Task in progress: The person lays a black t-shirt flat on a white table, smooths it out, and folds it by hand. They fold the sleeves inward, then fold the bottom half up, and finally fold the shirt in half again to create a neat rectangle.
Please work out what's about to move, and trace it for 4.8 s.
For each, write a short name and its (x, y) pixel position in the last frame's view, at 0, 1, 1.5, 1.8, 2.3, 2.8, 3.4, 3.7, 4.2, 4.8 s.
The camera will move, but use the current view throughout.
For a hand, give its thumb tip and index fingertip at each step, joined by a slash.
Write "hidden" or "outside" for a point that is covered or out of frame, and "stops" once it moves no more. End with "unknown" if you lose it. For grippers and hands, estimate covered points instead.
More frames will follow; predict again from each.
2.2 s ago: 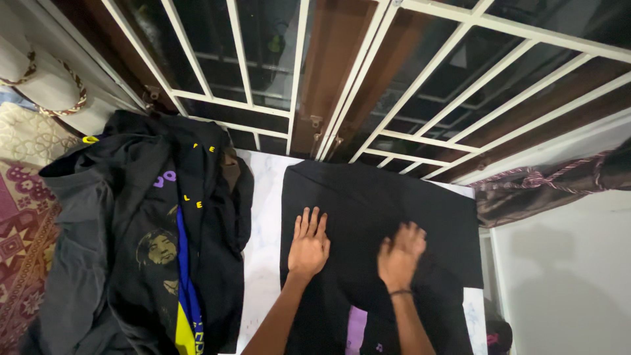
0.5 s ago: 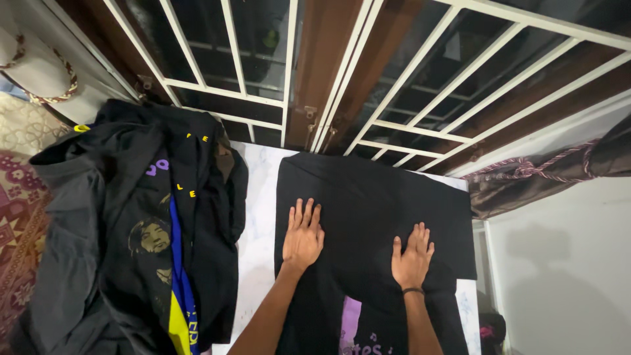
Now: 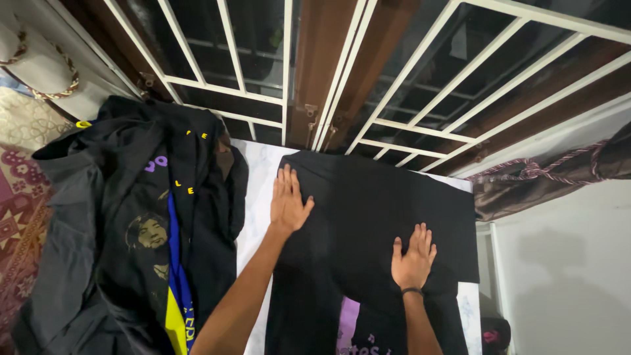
black t-shirt with purple print: (371, 264) (371, 269) (368, 269) (366, 272) (366, 276) (365, 284) stops
left hand: (311, 198)/(291, 171) (286, 303)/(277, 277) outside/(267, 354) outside outside outside outside outside stops
right hand: (399, 240)/(419, 226) (401, 242)/(421, 228) (419, 273)/(436, 257) (428, 346)/(445, 330) outside outside outside outside outside outside

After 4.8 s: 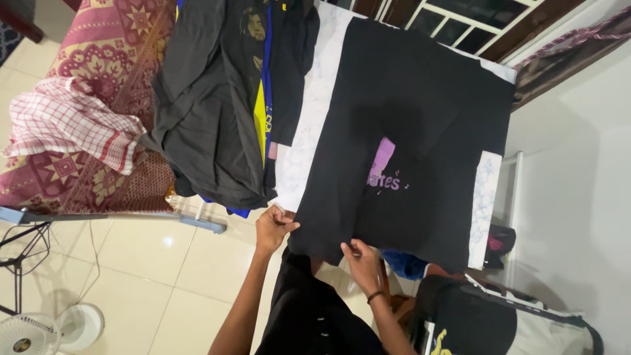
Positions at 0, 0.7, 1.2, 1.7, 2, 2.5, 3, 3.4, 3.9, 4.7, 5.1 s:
black t-shirt with purple print: (398, 141) (401, 141) (405, 139) (405, 141) (403, 144) (404, 141) (407, 140) (407, 148) (397, 143) (395, 118) (394, 121)
left hand: (296, 224)/(280, 222) (295, 212)/(285, 213) (341, 193)/(343, 175) (343, 198)/(341, 176) (337, 218)/(333, 196) (321, 213)/(323, 188) (311, 194)/(312, 181) (317, 164)/(311, 156) (310, 166)/(301, 160) (314, 128)/(304, 128) (314, 125)/(308, 124)
right hand: (343, 245)/(348, 245) (353, 216)/(357, 217) (412, 223)/(430, 210) (417, 228)/(432, 215) (360, 213)/(366, 199) (346, 218)/(349, 205) (349, 186)/(347, 179) (330, 164)/(321, 172) (346, 97)/(337, 101) (333, 49)/(348, 29) (338, 42)/(350, 24)

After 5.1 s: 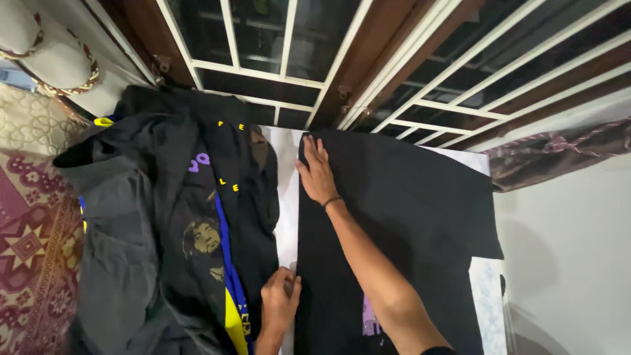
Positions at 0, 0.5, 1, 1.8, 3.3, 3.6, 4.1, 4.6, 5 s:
black t-shirt with purple print: (387, 254) (389, 247) (390, 254) (380, 250) (376, 241) (377, 247) (387, 264) (385, 250) (383, 244)
left hand: (297, 276)/(291, 279) (304, 308)/(293, 294) (305, 338)/(306, 328) outside outside outside outside (312, 320)/(307, 313) (340, 239)/(331, 219)
right hand: (298, 162)/(306, 138) (392, 268)/(399, 252) (414, 305)/(427, 287) (455, 354)/outside outside outside outside (410, 298)/(417, 281) (429, 291)/(438, 275)

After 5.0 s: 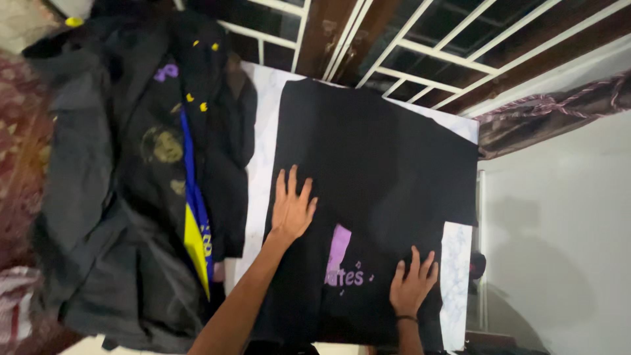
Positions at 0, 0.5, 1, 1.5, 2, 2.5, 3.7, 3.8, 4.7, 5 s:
black t-shirt with purple print: (360, 210) (355, 211) (354, 197) (358, 207) (361, 207) (362, 216) (356, 211) (356, 209) (360, 201) (356, 206)
left hand: (315, 199)/(309, 177) (314, 160)/(301, 136) (310, 149)/(301, 120) (311, 190)/(309, 172) (297, 300)/(288, 279) (297, 304)/(286, 283) (315, 176)/(304, 156) (315, 175)/(305, 155) (308, 136)/(304, 119) (345, 242)/(346, 234)
right hand: (401, 263)/(413, 248) (421, 207)/(432, 195) (421, 171)/(437, 153) (451, 185)/(458, 172) (407, 310)/(421, 290) (405, 312)/(418, 295) (440, 162)/(457, 148) (439, 159)/(457, 144) (414, 146)/(415, 143) (401, 175)/(409, 169)

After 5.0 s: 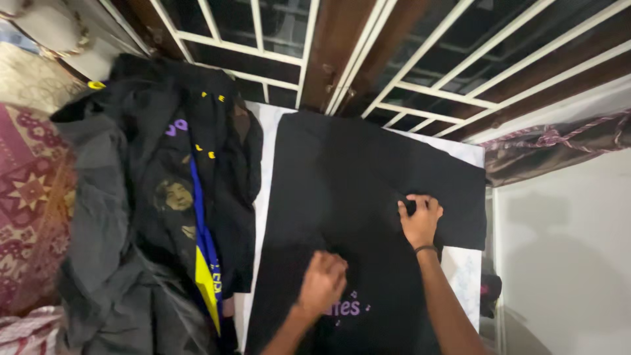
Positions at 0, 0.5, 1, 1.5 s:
black t-shirt with purple print: (355, 237) (348, 248) (354, 236) (356, 240)
left hand: (343, 276)/(344, 268) (313, 266)/(310, 253) (288, 230)/(283, 227) (278, 225)/(272, 226)
right hand: (400, 203)/(408, 197) (340, 186)/(341, 177) (291, 167)/(292, 153) (292, 156)/(292, 149)

